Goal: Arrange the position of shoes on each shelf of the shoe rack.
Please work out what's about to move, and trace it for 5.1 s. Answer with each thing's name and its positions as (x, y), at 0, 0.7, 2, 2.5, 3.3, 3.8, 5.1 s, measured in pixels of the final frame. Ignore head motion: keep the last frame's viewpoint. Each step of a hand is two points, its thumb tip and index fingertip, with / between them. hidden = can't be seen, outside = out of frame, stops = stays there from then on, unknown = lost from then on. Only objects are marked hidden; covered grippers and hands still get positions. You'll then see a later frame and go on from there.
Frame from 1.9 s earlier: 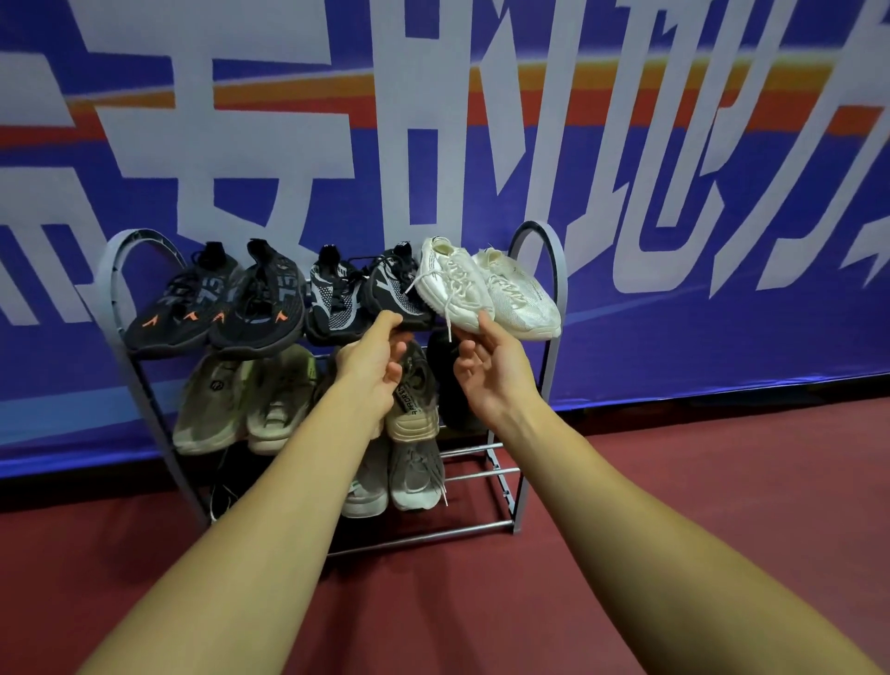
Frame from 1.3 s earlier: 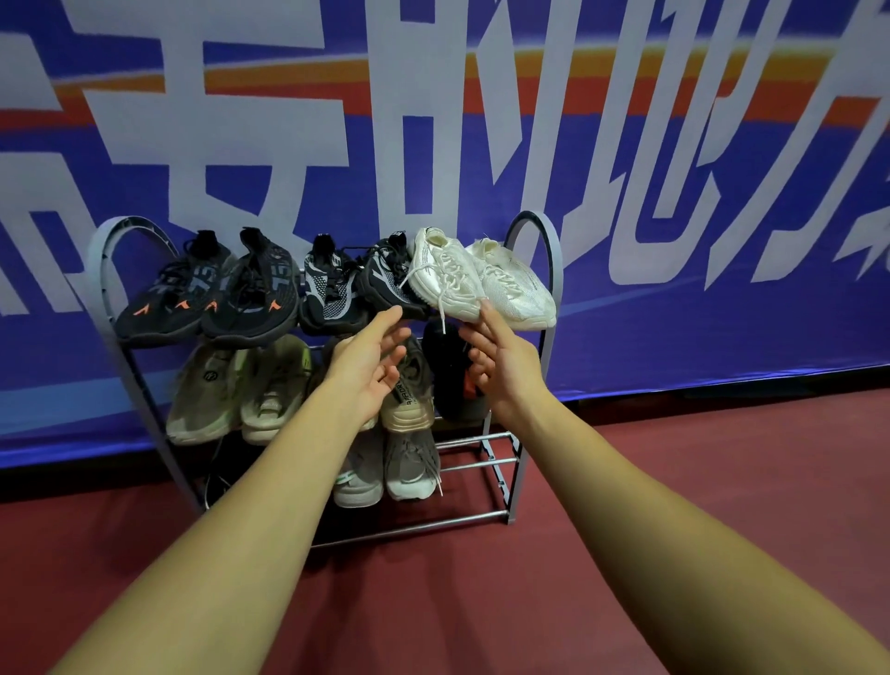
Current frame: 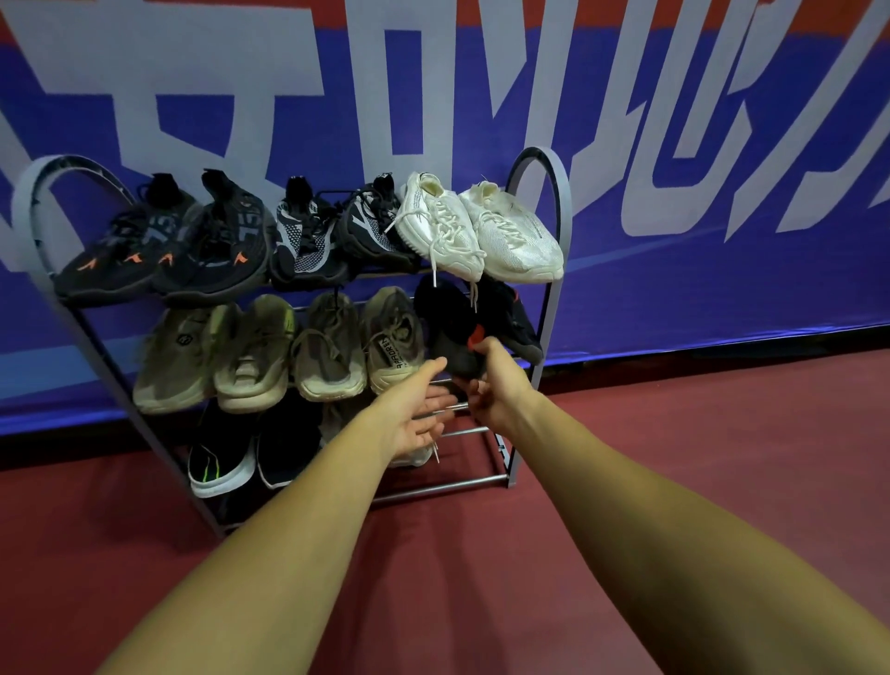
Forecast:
black sneaker with red heel tab: (451, 323) (404, 330) (363, 348) (370, 351) (432, 326) (439, 322) (351, 333)
left hand: (449, 361)/(455, 395) (396, 337)/(401, 349) (369, 331)/(336, 343) (362, 324)/(365, 335) (450, 357)/(446, 368) (435, 356)/(425, 356) (324, 386)/(331, 400)
right hand: (469, 350)/(462, 364) (439, 343)/(430, 383) (454, 359)/(453, 362) (472, 374)/(488, 375) (466, 363)/(469, 370) (517, 363)/(515, 373) (396, 365)/(397, 395)

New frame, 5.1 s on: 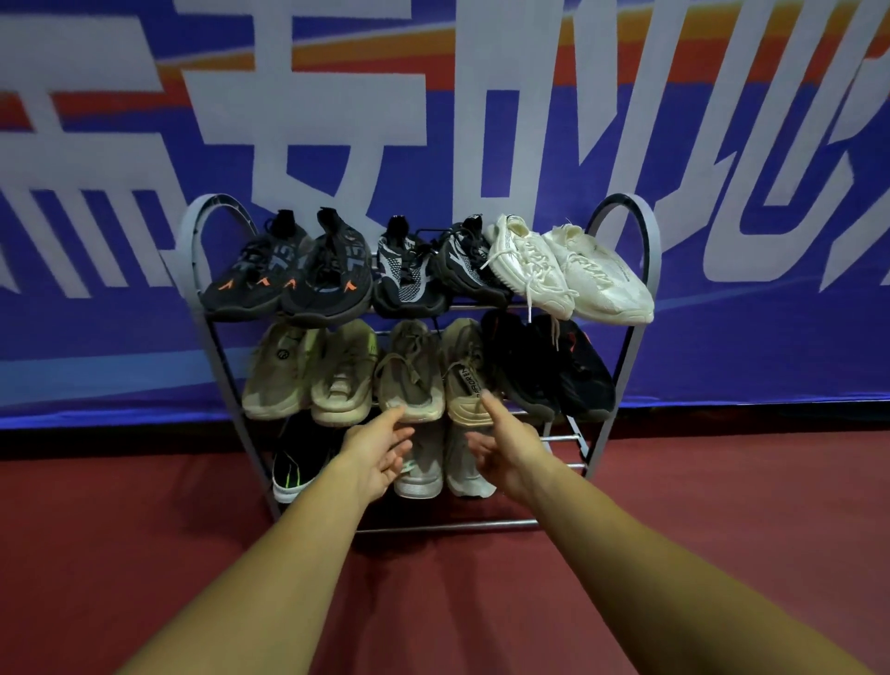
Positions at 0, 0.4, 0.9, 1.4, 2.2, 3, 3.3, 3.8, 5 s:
beige and grey chunky sneaker: (467, 370) (464, 366) (447, 362) (445, 367) (418, 373) (451, 366) (443, 362) (453, 367) (462, 363)
left hand: (407, 408)/(412, 422) (415, 413)/(419, 422) (420, 364)/(452, 405) (449, 382)/(436, 385) (388, 371)/(395, 385) (407, 355)/(398, 365) (413, 360)/(408, 371) (460, 376)/(447, 382) (451, 395)/(447, 408)
right hand: (474, 394)/(472, 423) (483, 389)/(480, 399) (471, 379)/(454, 397) (506, 400)/(491, 440) (487, 371)/(471, 418) (511, 370)/(506, 379) (517, 378)/(511, 384) (497, 388)/(496, 407) (522, 412)/(518, 416)

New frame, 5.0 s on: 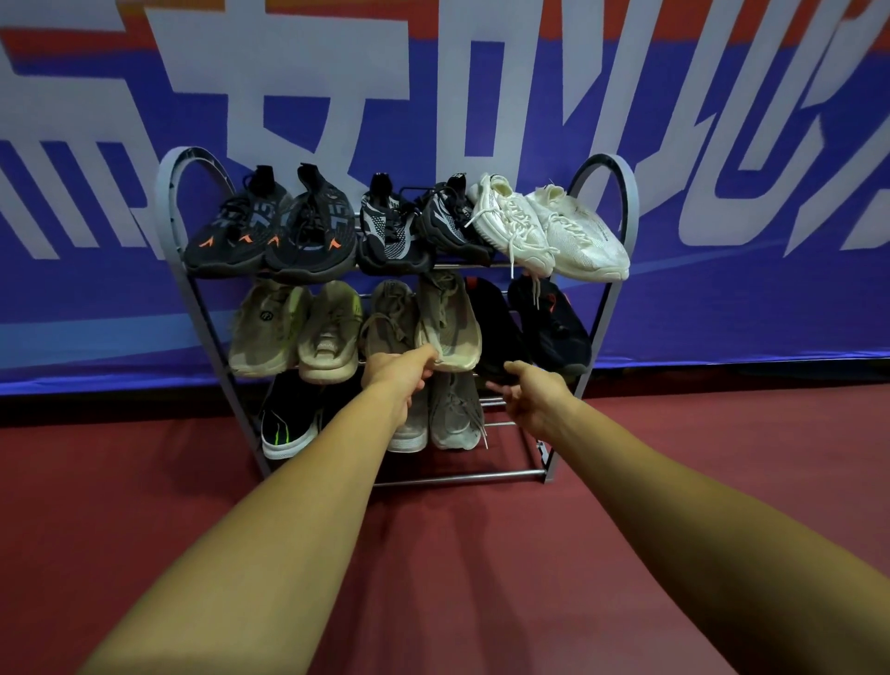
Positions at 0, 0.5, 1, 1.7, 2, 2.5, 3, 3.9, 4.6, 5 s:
black sneaker with red heel tab: (494, 326) (513, 321) (520, 319) (513, 321) stops
beige sneaker with lime accents: (330, 333) (330, 333) (330, 333) (330, 333) (330, 333) (330, 333) (330, 333) (326, 332) (347, 352) (369, 337)
left hand: (437, 352)/(434, 364) (425, 349)/(418, 358) (422, 347)/(420, 355) (447, 357)/(442, 368) (460, 360)/(449, 369) (461, 357)/(454, 368) (380, 350)/(380, 360) (326, 355)/(325, 372) (276, 380)/(268, 386) (277, 340)/(300, 374)
right hand: (505, 369)/(501, 373) (515, 350)/(509, 359) (540, 346)/(531, 349) (531, 347)/(532, 365) (482, 366)/(486, 381) (468, 369)/(471, 374) (413, 368)/(419, 371) (335, 377)/(339, 386) (384, 325)/(376, 346) (397, 349)/(397, 351)

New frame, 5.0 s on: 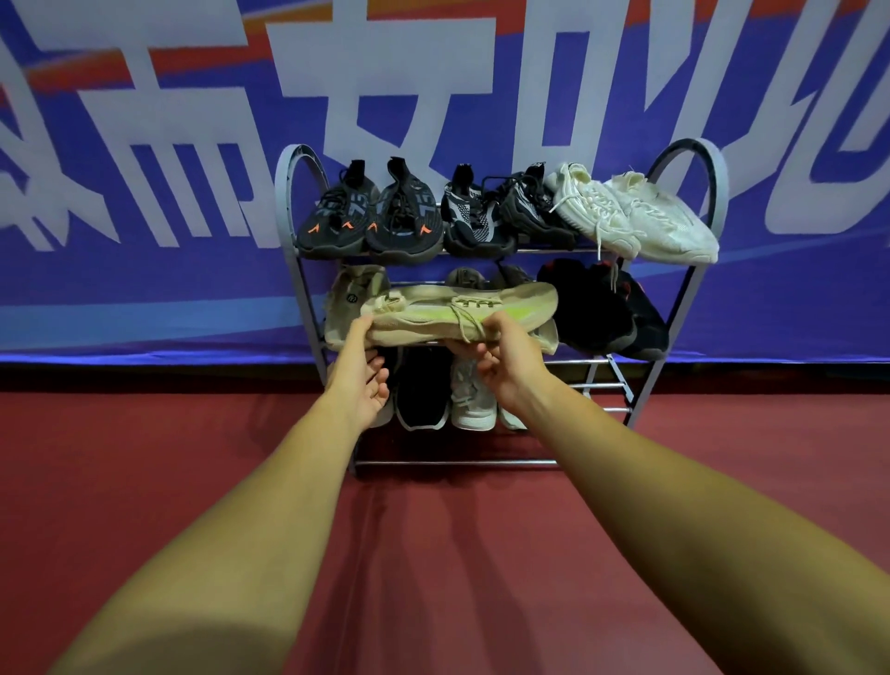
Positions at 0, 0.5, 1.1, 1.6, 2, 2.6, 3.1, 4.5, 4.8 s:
beige sneaker with lime accents: (456, 315) (432, 320) (426, 314) (426, 314) (416, 307) stops
black sneaker with green stripes and white sole: (384, 401) (384, 401) (384, 401) (384, 401) (384, 401) (384, 401) (384, 401) (369, 386) (376, 382)
left hand: (376, 315)/(390, 347) (381, 304)/(378, 330) (443, 331)/(436, 336) (428, 322)/(426, 341) (412, 337)/(409, 342) (404, 331)/(404, 341) (404, 346)/(402, 357) (357, 403)/(350, 424) (358, 406)/(359, 414)
right hand: (480, 327)/(480, 329) (508, 320)/(502, 330) (469, 323)/(463, 333) (440, 344)/(443, 343) (425, 340)/(426, 337) (422, 334)/(417, 347) (423, 358)/(426, 367) (378, 414)/(381, 419) (382, 415)/(385, 411)

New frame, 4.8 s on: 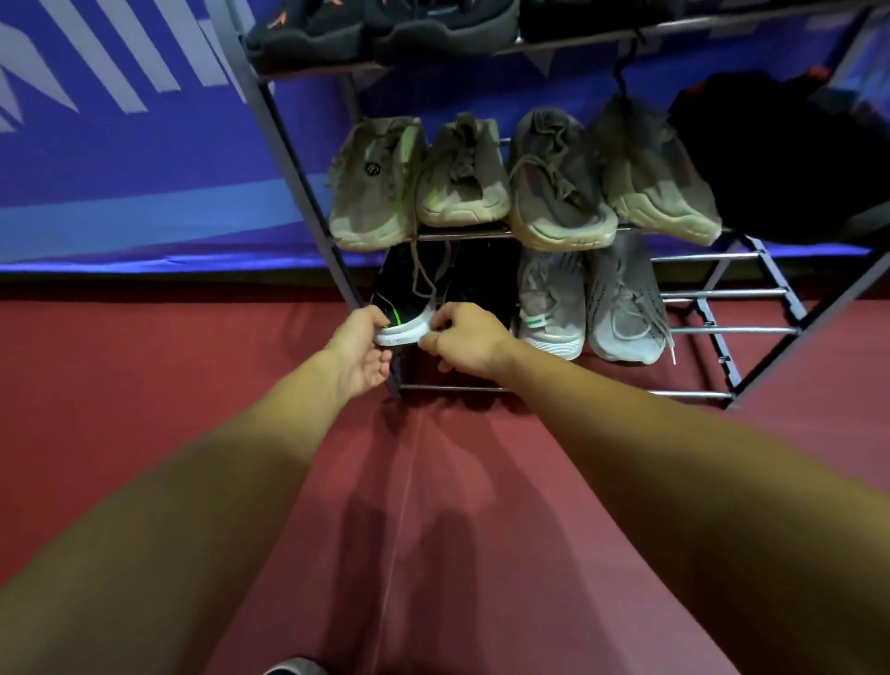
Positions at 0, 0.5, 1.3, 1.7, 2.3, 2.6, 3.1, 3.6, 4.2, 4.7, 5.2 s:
black sneaker with green stripes and white sole: (409, 295) (447, 367) (521, 329) (459, 352) (453, 351) (449, 330) (425, 309) (416, 295) (400, 295) (407, 301) (407, 299)
left hand: (390, 326)/(392, 337) (341, 371)/(339, 371) (421, 311)/(430, 334) (440, 320)/(431, 321) (428, 327)/(430, 344) (428, 344)/(421, 351) (399, 341)/(396, 335) (405, 337)/(394, 332) (386, 339)/(379, 331) (402, 343)/(395, 344) (466, 342)/(464, 365)
right hand: (422, 340)/(427, 334) (510, 293)/(510, 317) (561, 320)/(567, 317) (522, 334)/(511, 345) (498, 368)/(507, 365) (471, 352)/(470, 348) (439, 338)/(445, 342) (427, 325)/(428, 331) (493, 350)/(491, 347) (490, 352)/(494, 357) (550, 346)/(547, 359)

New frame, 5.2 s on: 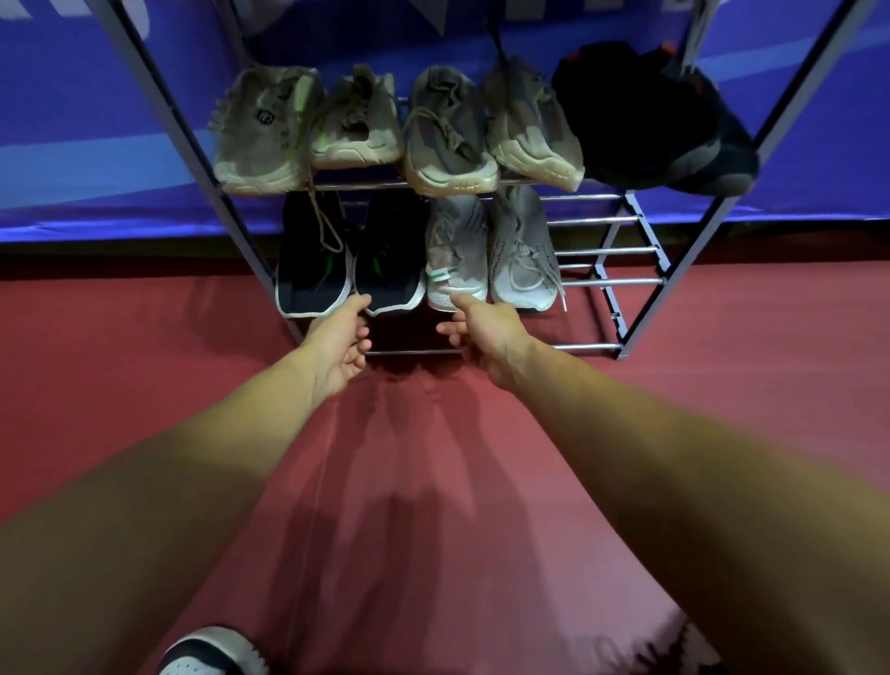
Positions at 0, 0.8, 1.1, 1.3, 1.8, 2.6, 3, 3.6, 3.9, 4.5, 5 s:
white knit sneaker with green heel mark: (458, 252) (468, 251) (477, 252) (478, 256) (462, 278) (471, 236) (458, 230) (466, 229) (465, 232) (488, 234) (495, 238)
white knit sneaker with loose laces: (524, 250) (541, 244) (557, 242) (569, 242) (565, 214) stops
left hand: (372, 297)/(371, 320) (464, 272)/(458, 299) (470, 284)/(466, 303) (460, 292)/(458, 308) (416, 319)/(426, 343) (381, 266)/(397, 297) (426, 239)/(418, 254) (428, 229)/(418, 251) (473, 257)/(447, 262) (466, 243)/(452, 255) (474, 300)/(473, 290)
right hand: (451, 297)/(450, 311) (535, 303)/(530, 302) (545, 298)/(542, 296) (549, 299)/(547, 299) (503, 278)/(495, 296) (541, 257)/(541, 255) (529, 268)/(542, 271) (534, 265)/(557, 264) (511, 278)/(529, 275) (514, 275)/(526, 271) (504, 280)/(508, 288)

